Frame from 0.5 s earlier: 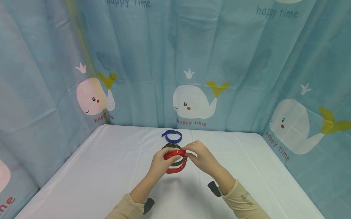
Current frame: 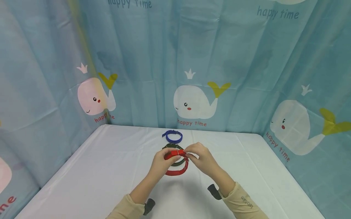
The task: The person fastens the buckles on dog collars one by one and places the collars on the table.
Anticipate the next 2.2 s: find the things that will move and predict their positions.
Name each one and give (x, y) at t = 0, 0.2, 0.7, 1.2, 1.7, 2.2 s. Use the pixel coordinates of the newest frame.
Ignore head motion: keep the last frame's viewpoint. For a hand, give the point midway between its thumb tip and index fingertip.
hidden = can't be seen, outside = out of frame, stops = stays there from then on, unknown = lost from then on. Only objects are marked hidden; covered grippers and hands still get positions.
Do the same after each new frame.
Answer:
red dog collar: (177, 163) (177, 164) (177, 164) (176, 165) (177, 169) (176, 173)
left hand: (176, 154) (176, 155) (171, 152) (166, 152) (163, 160) (159, 170)
right hand: (181, 155) (180, 156) (182, 159) (183, 173) (185, 173) (186, 173)

